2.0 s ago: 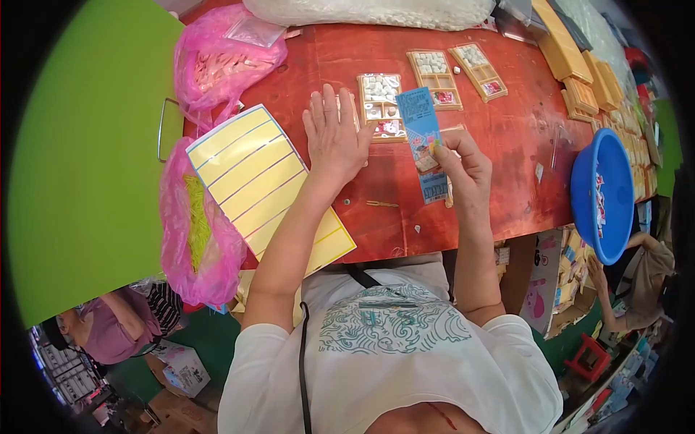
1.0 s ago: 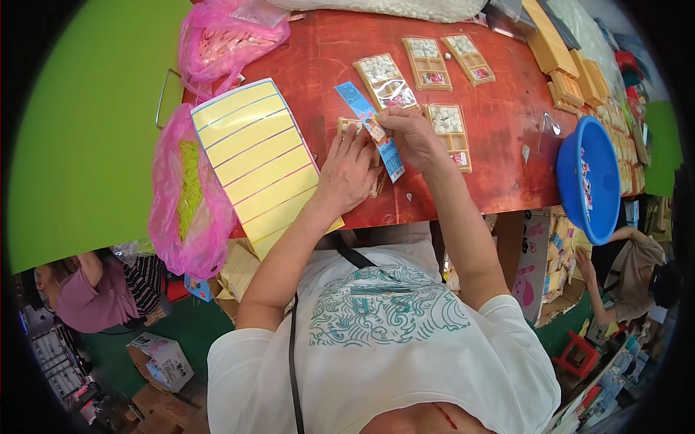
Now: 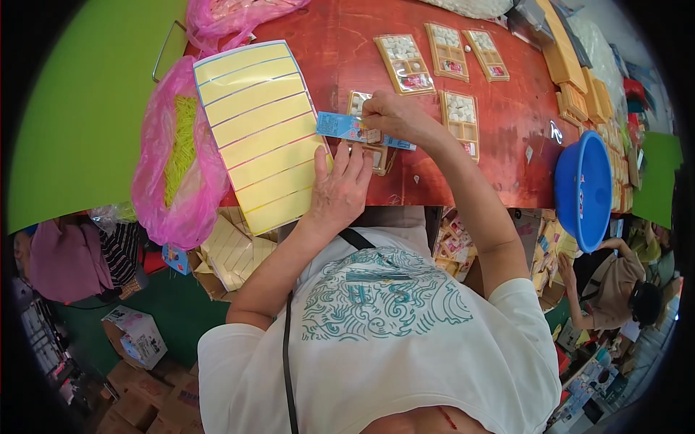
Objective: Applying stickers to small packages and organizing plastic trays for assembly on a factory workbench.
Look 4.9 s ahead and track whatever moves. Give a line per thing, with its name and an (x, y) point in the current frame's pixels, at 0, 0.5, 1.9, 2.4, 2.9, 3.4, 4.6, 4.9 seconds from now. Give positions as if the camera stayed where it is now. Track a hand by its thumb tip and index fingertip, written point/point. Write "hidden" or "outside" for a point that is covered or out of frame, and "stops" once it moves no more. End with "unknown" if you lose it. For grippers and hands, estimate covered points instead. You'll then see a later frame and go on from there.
blue sticker strip: (366, 131) (355, 132) (369, 136) (373, 138) (377, 143) (392, 160) (373, 141) (371, 143)
yellow tray of white pieces: (368, 132) (369, 131) (370, 133) (373, 133) (376, 131) (387, 144) (359, 132) (353, 131)
left hand: (362, 177)/(365, 154) (363, 175)/(367, 153) (366, 176)/(368, 155) (367, 176)/(371, 156) (367, 171)/(373, 142) (368, 151)/(369, 126) (352, 140)/(350, 115) (346, 141)/(342, 114)
right hand: (366, 122)/(369, 120) (364, 129)/(371, 126) (361, 95)/(374, 93) (363, 94)/(373, 91) (380, 107)/(378, 101) (387, 122)/(383, 110) (375, 163)/(366, 146) (411, 142)/(405, 130)

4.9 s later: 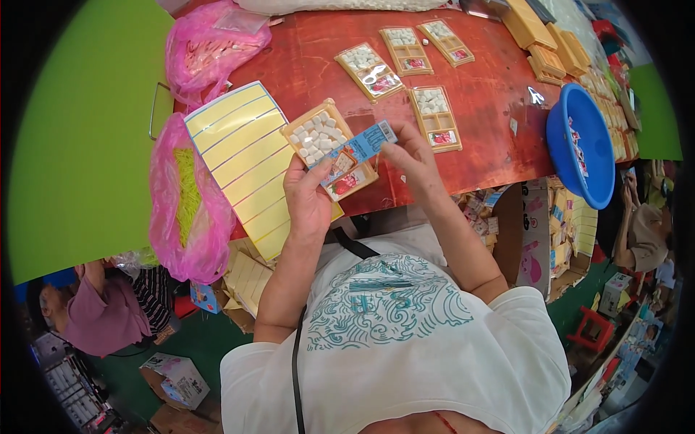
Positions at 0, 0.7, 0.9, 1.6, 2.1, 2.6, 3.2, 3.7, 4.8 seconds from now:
blue sticker strip: (347, 155) (359, 206) (357, 213) (355, 221) (345, 189) (338, 165) (387, 187) (480, 226) hidden
yellow tray of white pieces: (330, 149) (336, 225) (330, 229) (336, 241) (377, 157) (333, 146) (387, 176) (487, 219) hidden
left hand: (325, 159)/(317, 136) (330, 209)/(345, 219) (322, 213)/(339, 225) (338, 233)/(334, 245) (356, 182)/(352, 150) (317, 180)/(322, 162) (370, 184)/(376, 179) (433, 216)/(440, 207) (425, 197)/(431, 189)
right hand: (383, 145)/(376, 135) (358, 204)/(358, 197) (351, 208)/(351, 200) (368, 197)/(363, 186) (379, 193)/(374, 173) (339, 179)/(331, 158) (388, 189)/(381, 167) (490, 223)/(486, 208) (428, 229)/(428, 218)

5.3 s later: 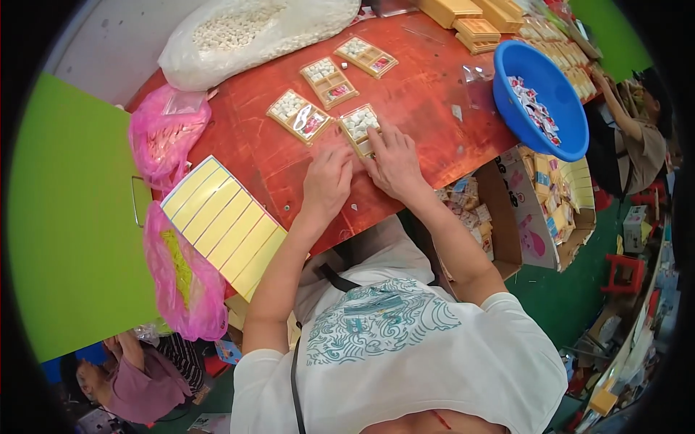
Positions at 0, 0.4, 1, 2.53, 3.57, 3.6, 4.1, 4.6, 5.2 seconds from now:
yellow tray of white pieces: (364, 132) (369, 136) (364, 159) stops
yellow-backed sticker sheet: (226, 226) (226, 226) (226, 226) (245, 232) (260, 214) stops
left hand: (348, 162)/(350, 149) (358, 141)/(360, 127) (339, 178)/(339, 161) (223, 254)/(215, 248) (285, 280)/(297, 276) (288, 279)/(300, 275) stops
right hand: (366, 156)/(372, 128) (370, 165)/(376, 136) (363, 168)/(360, 140) (239, 175)/(210, 148) (312, 263)/(300, 263) (313, 263)/(301, 262) (302, 271)/(296, 267) (298, 272)/(293, 269) (296, 270)/(293, 268)

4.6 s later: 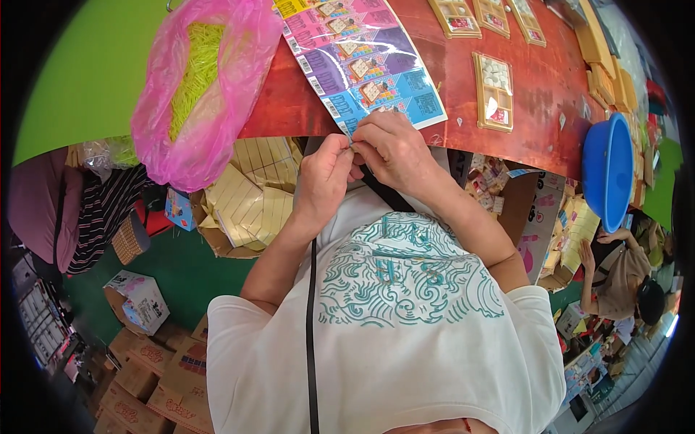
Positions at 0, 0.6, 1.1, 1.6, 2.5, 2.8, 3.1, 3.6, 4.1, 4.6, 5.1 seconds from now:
yellow-backed sticker sheet: (359, 60) (358, 59) (355, 56) (345, 43) stops
blue sticker strip: (393, 114) (392, 115) (391, 112) (463, 45) (438, 145) (448, 168) (463, 182) (499, 158) (519, 155) (535, 154) (496, 93)
left hand: (349, 149)/(354, 149) (349, 147)/(355, 148) (345, 144)/(355, 145) (298, 134)/(303, 134) (444, 120)/(455, 100) (463, 153)/(472, 143) (473, 169)/(485, 162) (479, 173)/(484, 169) (477, 162)/(476, 160) (472, 122)/(488, 105) (469, 133)/(484, 119)
right hand: (361, 147)/(360, 140) (359, 144)/(358, 140) (360, 136)/(359, 131) (518, 25)/(506, 14) (489, 123)/(493, 98) (529, 122)/(531, 113) (510, 141)/(516, 127) (554, 151)/(571, 137) (514, 173)/(518, 169) (555, 169)/(554, 167) (519, 100)/(517, 102)

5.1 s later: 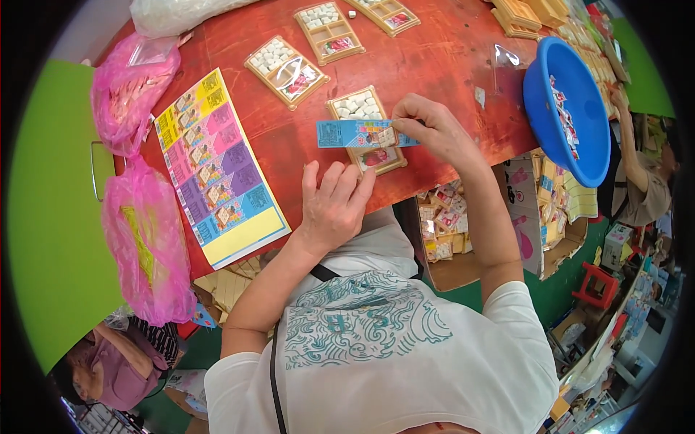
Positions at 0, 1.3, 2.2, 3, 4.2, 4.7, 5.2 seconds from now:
yellow tray of white pieces: (367, 131) (367, 131) (368, 134) (376, 135) (333, 158) (332, 238) (327, 242)
blue sticker strip: (369, 133) (365, 142) (360, 143) (371, 146) (353, 180) (368, 233) (356, 234)
left hand: (360, 194)/(366, 171) (372, 176)/(370, 147) (375, 176)/(367, 149) (373, 179)/(367, 149) (321, 176)/(319, 152) (329, 224)/(333, 226) (315, 226)/(335, 233)
right hand: (398, 123)/(400, 124) (381, 126)/(387, 122) (357, 98)/(363, 91) (388, 107)/(383, 97) (411, 162)/(403, 142) (379, 220)/(379, 211) (360, 229)/(360, 221)

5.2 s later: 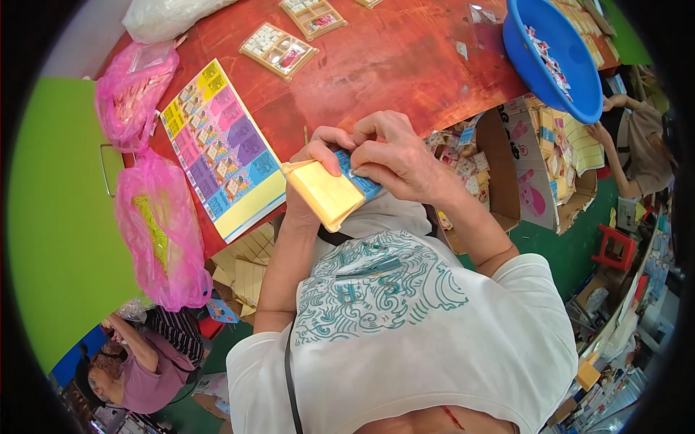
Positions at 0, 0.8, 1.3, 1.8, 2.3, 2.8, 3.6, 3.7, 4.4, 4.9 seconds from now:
yellow tray of white pieces: (331, 188) (369, 145) (439, 173) hidden hidden hidden hidden hidden hidden hidden
yellow tray of white pieces: (279, 51) (279, 51) (279, 51) (285, 47) (329, 84) (355, 91) (342, 92) stops
blue sticker strip: (358, 174) (379, 163) (437, 186) hidden hidden hidden hidden hidden hidden hidden
blue sticker strip: hidden hidden hidden hidden hidden (495, 131) (376, 141) (368, 144) (343, 101) (342, 103)
left hand: (316, 166)/(338, 176) (359, 150)/(362, 124) (400, 159)/(405, 146) (294, 41)/(268, 24) (338, 102)/(327, 66) (367, 113)/(363, 74) (353, 138)/(355, 138) (337, 140)/(340, 139) (301, 116)/(302, 118) (304, 117)/(301, 117)
right hand: (362, 171)/(361, 163) (383, 162)/(374, 145) (443, 188)/(435, 171) (475, 177)/(484, 169) (493, 117)/(498, 108) (501, 127)/(500, 125) (378, 151)/(368, 129) (379, 149)/(369, 124) (353, 92)/(357, 90) (348, 95)/(357, 92)

